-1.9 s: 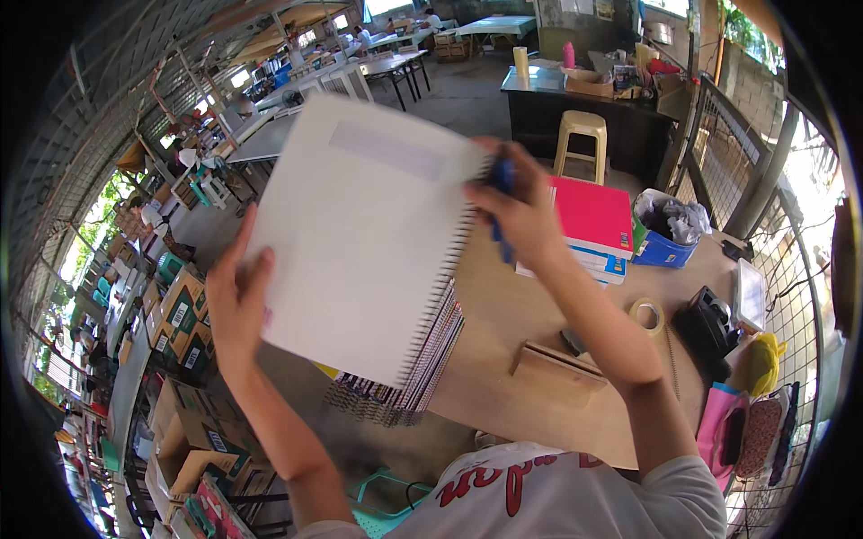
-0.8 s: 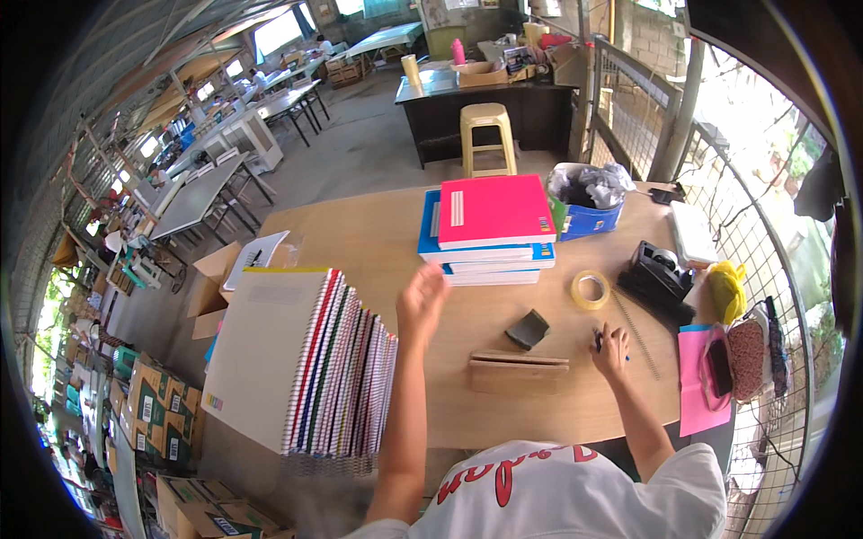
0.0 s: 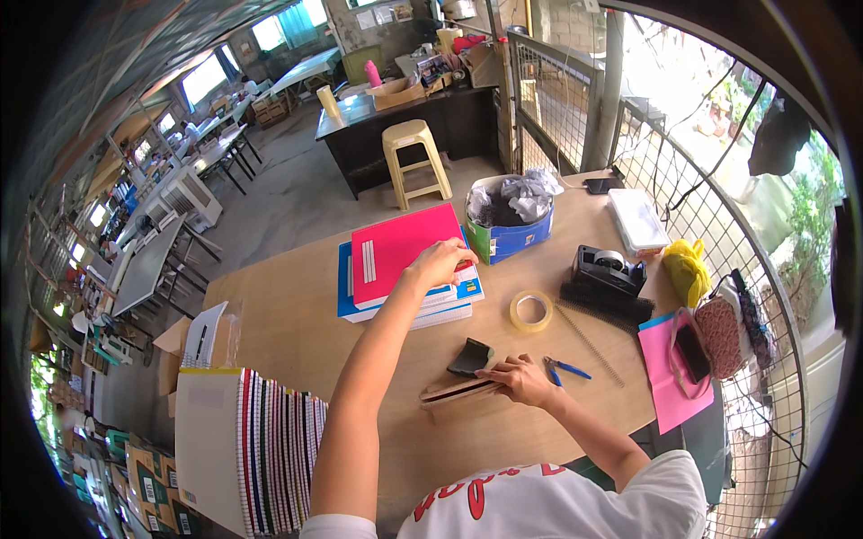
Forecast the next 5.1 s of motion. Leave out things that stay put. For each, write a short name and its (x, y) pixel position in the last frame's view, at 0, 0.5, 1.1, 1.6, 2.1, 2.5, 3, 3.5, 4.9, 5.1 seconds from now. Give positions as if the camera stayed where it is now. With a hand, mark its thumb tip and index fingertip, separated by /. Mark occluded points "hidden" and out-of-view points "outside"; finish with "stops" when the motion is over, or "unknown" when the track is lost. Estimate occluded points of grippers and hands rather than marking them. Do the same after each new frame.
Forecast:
pink notebook: (409, 251) (407, 250) (387, 243) (375, 386) (383, 393) (401, 396) (481, 385) (487, 388) (473, 389) (474, 390)
slotted wooden stand: (464, 396) (483, 413) stops
spiral binding coil: (589, 344) (589, 344) (589, 344) (589, 344) (589, 344) (589, 344) (589, 344) (599, 331) (587, 379) (587, 381)
left hand: (454, 283)/(474, 261) (453, 280)/(470, 260) (371, 295)/(344, 278) (361, 402)/(348, 392) (367, 406)/(356, 398) (379, 409)/(368, 397) (471, 408)/(428, 387) (559, 375)/(539, 367) (546, 378)/(544, 371) (538, 381)/(539, 375)
right hand: (495, 393)/(478, 373) (482, 377)/(475, 346) (438, 242)/(427, 215) (446, 374)/(442, 370) (455, 379)/(455, 379) (473, 382)/(469, 378) (538, 391)/(535, 388) (584, 332)/(584, 315) (561, 382)/(560, 371) (559, 384)/(559, 372)

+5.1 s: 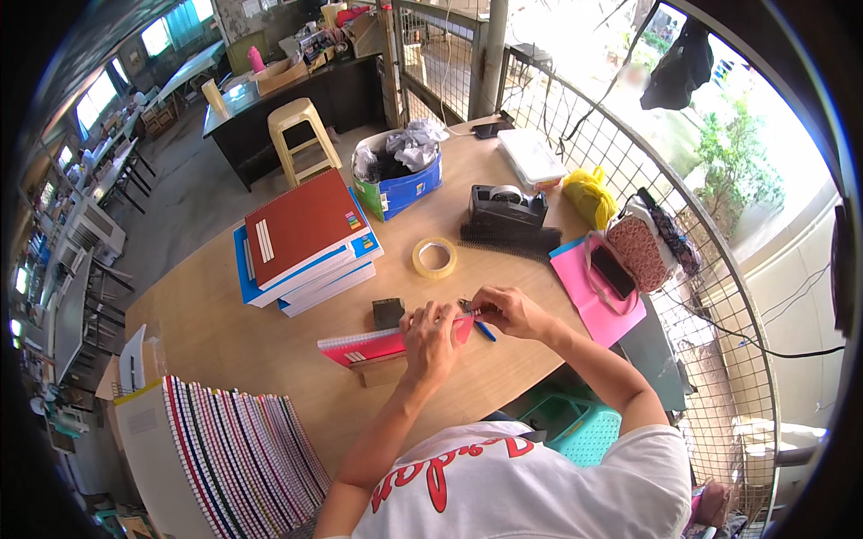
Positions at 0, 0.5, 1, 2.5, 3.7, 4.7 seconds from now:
pink notebook: (391, 344) (393, 348) (399, 345) (403, 340) (414, 344) (411, 345)
dark green rubber pad: (388, 313) (388, 313) (382, 320) (447, 310) (413, 312) (368, 321)
spiral binding coil: (506, 310) (509, 298) (500, 309) (498, 313) (470, 320) (437, 331)
left hand: (456, 322)/(455, 315) (453, 331)/(455, 322) (473, 326)/(468, 324) (453, 330)/(428, 302) (395, 345)/(349, 345) (391, 349)/(337, 342)
right hand: (477, 320)/(474, 308) (468, 327)/(467, 315) (397, 339)/(373, 324) (465, 312)/(450, 319) (412, 307)/(403, 324) (375, 335)/(372, 329)

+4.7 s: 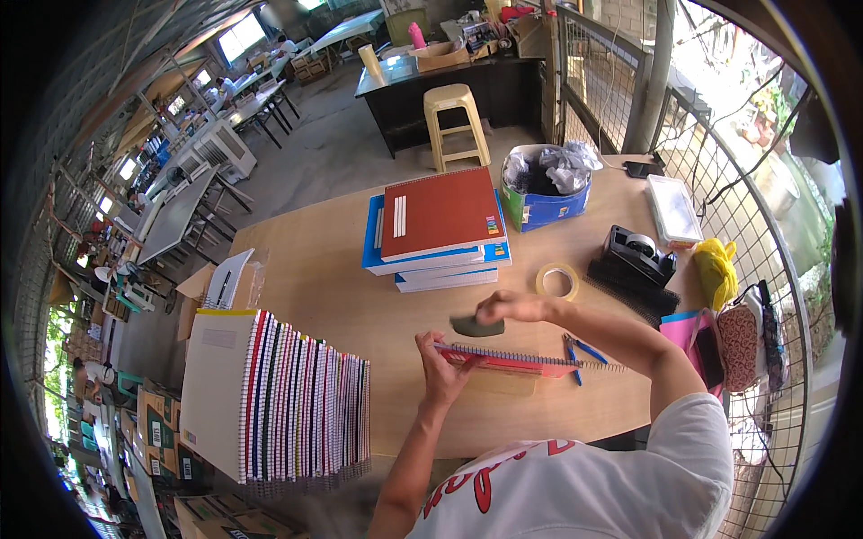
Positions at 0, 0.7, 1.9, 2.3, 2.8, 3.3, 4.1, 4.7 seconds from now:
blue-handled pliers: (576, 352) (576, 352) (466, 286) (452, 296) (475, 328) (549, 308) (205, 305) (481, 331)
pink notebook: (506, 361) (498, 359) (525, 357) (526, 360) (525, 357) (517, 351) (215, 395) (217, 393)
dark green rubber pad: (476, 325) (452, 332) hidden hidden hidden hidden hidden (515, 306)
spiral binding coil: (535, 358) (517, 359) (532, 348) (533, 350) (530, 339) (506, 317) (253, 404) (246, 399)
left hand: (486, 357)/(439, 332) (433, 342)/(418, 334) (465, 338)/(449, 313) (468, 336)/(452, 313) (471, 338)/(443, 312) (480, 361)/(461, 332) (187, 429)/(167, 417) (404, 278)/(401, 257)
right hand: (477, 340)/(476, 332) (452, 331)/(454, 333) (481, 321)/(469, 317) (478, 323)/(467, 322) (491, 335)/(496, 327) (545, 325)/(545, 297) (225, 336)/(212, 289) (459, 344)/(472, 322)

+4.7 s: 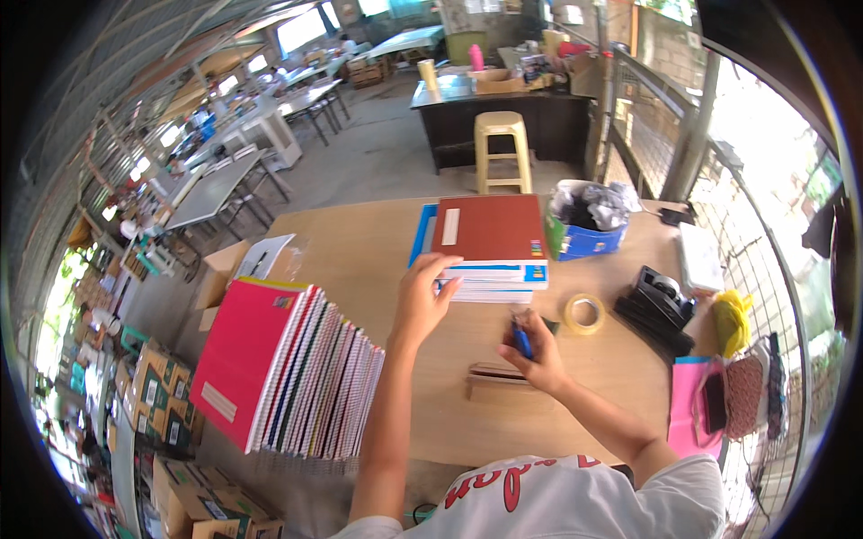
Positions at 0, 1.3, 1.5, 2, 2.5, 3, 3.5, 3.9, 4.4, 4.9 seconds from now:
blue-handled pliers: (520, 338) (563, 193) (572, 230) (538, 355) (533, 361) (580, 388) (600, 405) stops
brown notebook: (489, 226) (511, 219) (479, 243) (448, 348) (449, 352) (507, 382) (503, 373) stops
spiral binding coil: hidden hidden hidden hidden hidden hidden hidden (646, 336) (606, 363) (612, 356)
left hand: (457, 281)/(458, 261) (545, 260)/(549, 240) (436, 276)/(427, 260) (406, 352)/(403, 341) (413, 351)/(410, 346) (526, 385)/(523, 358) (580, 375)/(573, 361) (581, 372)/(577, 353) (571, 377)/(570, 372) (573, 379)/(570, 376)
right hand: (497, 349)/(512, 331) (543, 208)/(561, 200) (543, 242)/(555, 199) (516, 359)/(530, 353) (517, 365)/(521, 355) (562, 387)/(567, 381) (620, 342)/(627, 334) (627, 338)/(631, 330) (600, 367)/(592, 358) (591, 376)/(588, 370)

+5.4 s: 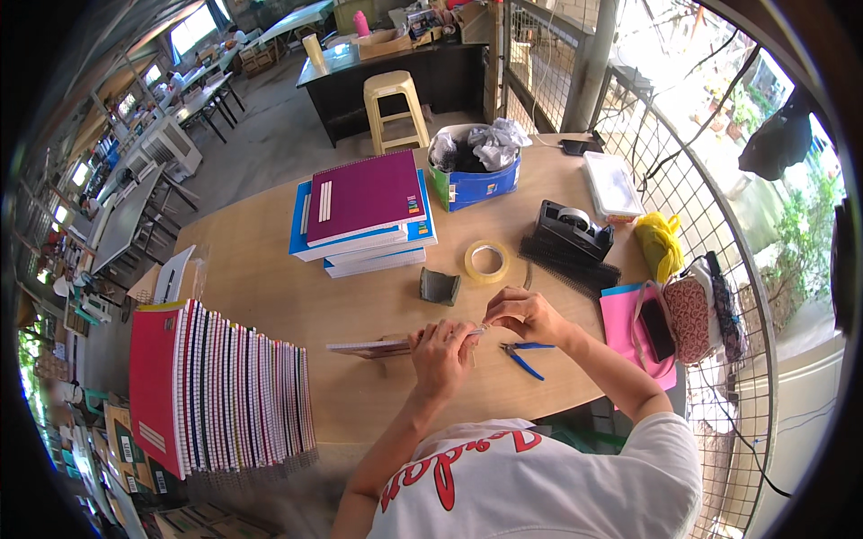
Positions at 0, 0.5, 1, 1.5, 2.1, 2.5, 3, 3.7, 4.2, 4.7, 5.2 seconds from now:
dark green rubber pad: (438, 286) (438, 286) (438, 286) (438, 286) (438, 286) (438, 286) (436, 288) (492, 340) (499, 328) (488, 334) (478, 334)
spiral binding coil: (512, 307) (505, 322) (507, 318) (517, 305) (529, 314) (520, 323) (529, 343) (524, 357) stops
left hand: (473, 338)/(471, 331) (474, 334)/(472, 329) (476, 334)/(470, 327) (469, 333)/(465, 330) (461, 336)/(458, 332) (471, 346)/(468, 342) (489, 356)/(483, 347) (478, 359)/(460, 354) (478, 359)/(463, 349) (486, 356)/(457, 321) (479, 354)/(449, 323)
right hand: (496, 328)/(488, 323) (500, 335)/(493, 326) (499, 327)/(493, 323) (494, 334)/(490, 329) (485, 335)/(485, 322) (475, 332)/(474, 326) (440, 303)/(445, 274) (505, 340)/(487, 341) (509, 337)/(493, 331) (507, 336)/(479, 337) (493, 334)/(471, 332)

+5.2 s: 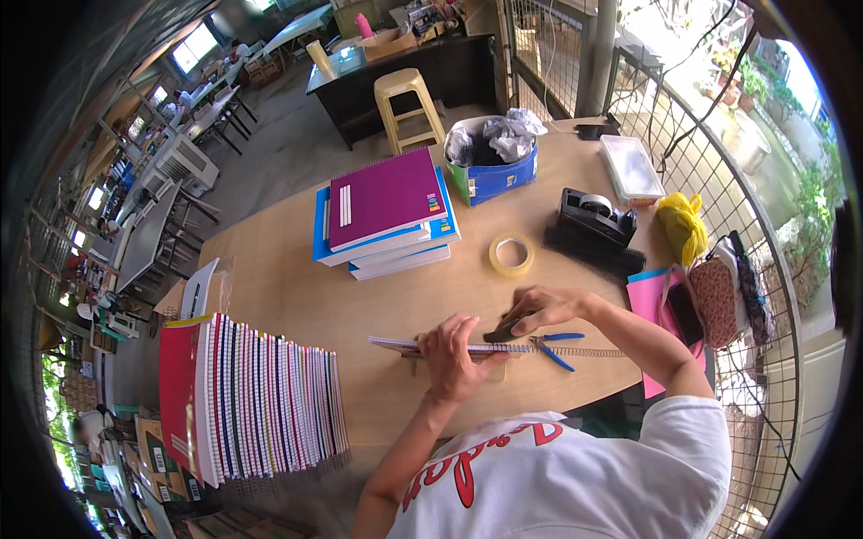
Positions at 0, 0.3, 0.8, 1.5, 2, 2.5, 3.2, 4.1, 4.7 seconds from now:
dark green rubber pad: (506, 330) (506, 326) (496, 327) (477, 324) (453, 336) (442, 330) (425, 322) (428, 330) (406, 337)
spiral binding coil: (553, 350) (539, 346) (537, 349) (533, 342) (517, 358) (501, 352) (486, 350) (482, 349) (475, 357)
left hand: (508, 350)/(476, 321) (483, 352)/(466, 348) (489, 350)/(459, 328) (447, 348)/(403, 340) (447, 351)/(402, 336) (450, 351)/(395, 326) (433, 350)/(385, 328) (405, 343)/(393, 337) (405, 344)/(382, 330)
right hand: (521, 330)/(499, 328) (519, 335)/(517, 322) (511, 329)/(488, 331) (491, 322)/(468, 326) (464, 343)/(455, 333) (454, 340)/(450, 327) (431, 333)/(433, 321) (436, 332)/(435, 328) (419, 330)/(413, 331)

